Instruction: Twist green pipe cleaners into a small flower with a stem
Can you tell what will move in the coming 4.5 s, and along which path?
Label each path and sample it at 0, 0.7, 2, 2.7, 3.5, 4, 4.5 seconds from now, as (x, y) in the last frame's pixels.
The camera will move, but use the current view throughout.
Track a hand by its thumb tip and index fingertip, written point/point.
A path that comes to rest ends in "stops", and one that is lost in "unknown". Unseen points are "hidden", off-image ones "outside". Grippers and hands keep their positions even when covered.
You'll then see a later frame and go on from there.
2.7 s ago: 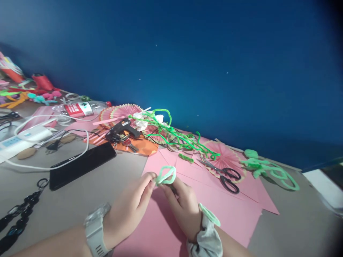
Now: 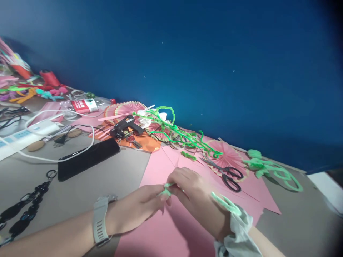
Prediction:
light green pipe cleaner flower: (167, 190) (160, 169) (162, 172) (156, 177) (157, 174) (155, 170) (154, 171)
left hand: (169, 192)/(167, 210) (154, 173)/(154, 188) (159, 175)/(157, 190) (159, 170)/(159, 185) (161, 170)/(163, 174) (158, 168)/(162, 168) (156, 167)/(158, 169)
right hand: (173, 185)/(170, 191) (168, 185)/(162, 188) (173, 185)/(170, 193) (169, 180)/(167, 187) (173, 174)/(170, 177) (163, 196)/(154, 193) (165, 195)/(157, 193)

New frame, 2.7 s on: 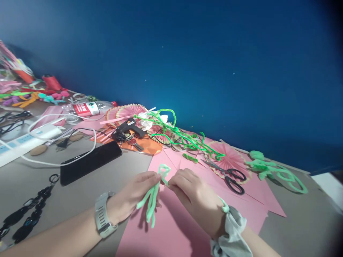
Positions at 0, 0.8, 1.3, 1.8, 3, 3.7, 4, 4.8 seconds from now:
light green pipe cleaner flower: (160, 180) (161, 176) (159, 172) (158, 174) (167, 183) (169, 186) (165, 179) (172, 187)
left hand: (162, 172)/(163, 187) (164, 172)/(167, 176) (162, 171)/(165, 170) (160, 170)/(161, 171) (168, 180)/(172, 182) (166, 184)/(170, 192) (162, 177)/(166, 188) (167, 186)/(172, 201)
right hand: (173, 183)/(171, 190) (176, 176)/(173, 179) (167, 198)/(158, 196) (169, 198)/(160, 196) (187, 162)/(193, 171) (185, 163)/(189, 173) (183, 164)/(187, 173) (180, 177)/(183, 185)

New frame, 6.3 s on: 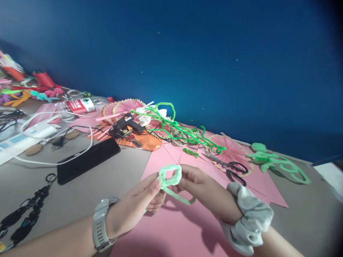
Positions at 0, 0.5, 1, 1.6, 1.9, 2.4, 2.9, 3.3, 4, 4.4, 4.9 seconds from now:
light green pipe cleaner flower: (167, 179) (173, 188) (172, 190) (176, 194) (176, 192) (177, 192) (175, 197) (168, 197) (173, 191) (172, 192) (167, 180)
left hand: (160, 179)/(166, 193) (165, 183)/(169, 207) (168, 186)/(167, 205) (173, 192)/(179, 201) (176, 196)/(182, 205) (172, 195)/(170, 212) (171, 190)/(181, 207) (175, 199)/(176, 210) (163, 187)/(175, 192) (164, 189)/(168, 208) (159, 181)/(171, 186)
right hand: (169, 179)/(173, 184) (173, 177)/(173, 178) (179, 172)/(177, 176) (185, 172)/(176, 176) (175, 184)/(177, 177) (175, 186)/(168, 165) (174, 187)/(164, 172) (171, 182)/(164, 169) (175, 183)/(168, 163) (173, 190)/(173, 188) (176, 175)/(180, 174)

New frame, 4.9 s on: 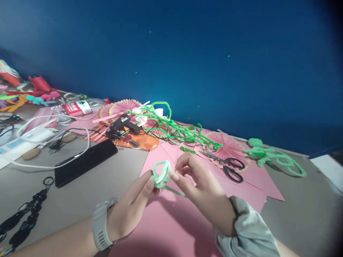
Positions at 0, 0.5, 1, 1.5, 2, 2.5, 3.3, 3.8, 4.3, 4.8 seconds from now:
light green pipe cleaner flower: (162, 177) (159, 170) (166, 183) (181, 220) (167, 188) (161, 186) (154, 162) (152, 161) (163, 174) (163, 171)
left hand: (155, 179)/(167, 182) (152, 173)/(162, 178) (156, 180)/(164, 196) (176, 216)/(161, 235) (165, 182)/(164, 198) (162, 179)/(156, 196) (156, 166)/(162, 168) (155, 165)/(154, 179) (161, 181)/(166, 191) (156, 171)/(152, 189)
right hand: (170, 172)/(175, 170) (171, 170)/(167, 165) (166, 181)/(168, 190) (167, 202)/(175, 210) (169, 190)/(165, 185) (171, 182)/(164, 180) (164, 183)/(163, 183) (174, 171)/(169, 171) (175, 171)/(171, 173) (176, 172)/(175, 176)

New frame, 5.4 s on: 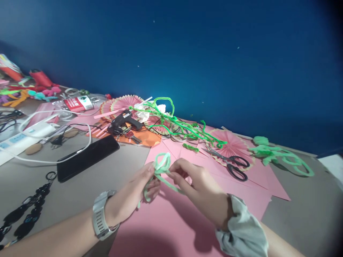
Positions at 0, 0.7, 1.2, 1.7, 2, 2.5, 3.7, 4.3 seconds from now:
light green pipe cleaner flower: (161, 167) (187, 243) (182, 209) (179, 204) (166, 189) (171, 188) (167, 176) (166, 175)
left hand: (154, 165)/(157, 180) (180, 247)/(161, 245) (176, 214)/(174, 223) (179, 215)/(170, 214) (170, 195)/(167, 203) (167, 181)/(162, 199) (162, 172)/(162, 187) (165, 181)/(171, 195)
right hand: (172, 171)/(173, 178) (186, 221)/(187, 226) (182, 175)/(184, 184) (178, 190)/(177, 199) (173, 186)/(168, 192) (173, 191)/(168, 189) (176, 194)/(162, 192) (172, 188)/(165, 186)

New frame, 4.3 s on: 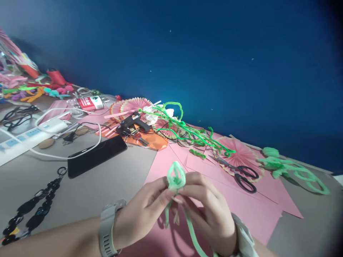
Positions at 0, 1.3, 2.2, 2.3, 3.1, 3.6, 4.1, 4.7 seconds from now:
light green pipe cleaner flower: (176, 181) (166, 171) (180, 190) (182, 194) (190, 231) (167, 171) (173, 186) outside
left hand: (175, 187)/(180, 201) (162, 170)/(160, 192) (174, 188)/(167, 206) (175, 190)/(170, 209) (187, 232)/(167, 246) (168, 173)/(162, 192) (170, 189)/(160, 207) outside
right hand: (182, 194)/(176, 192) (183, 181)/(186, 194) (199, 187)/(204, 195) (199, 186)/(202, 194) (184, 209)/(191, 219) (192, 187)/(175, 179) (188, 187)/(186, 195) (187, 223)/(191, 228)

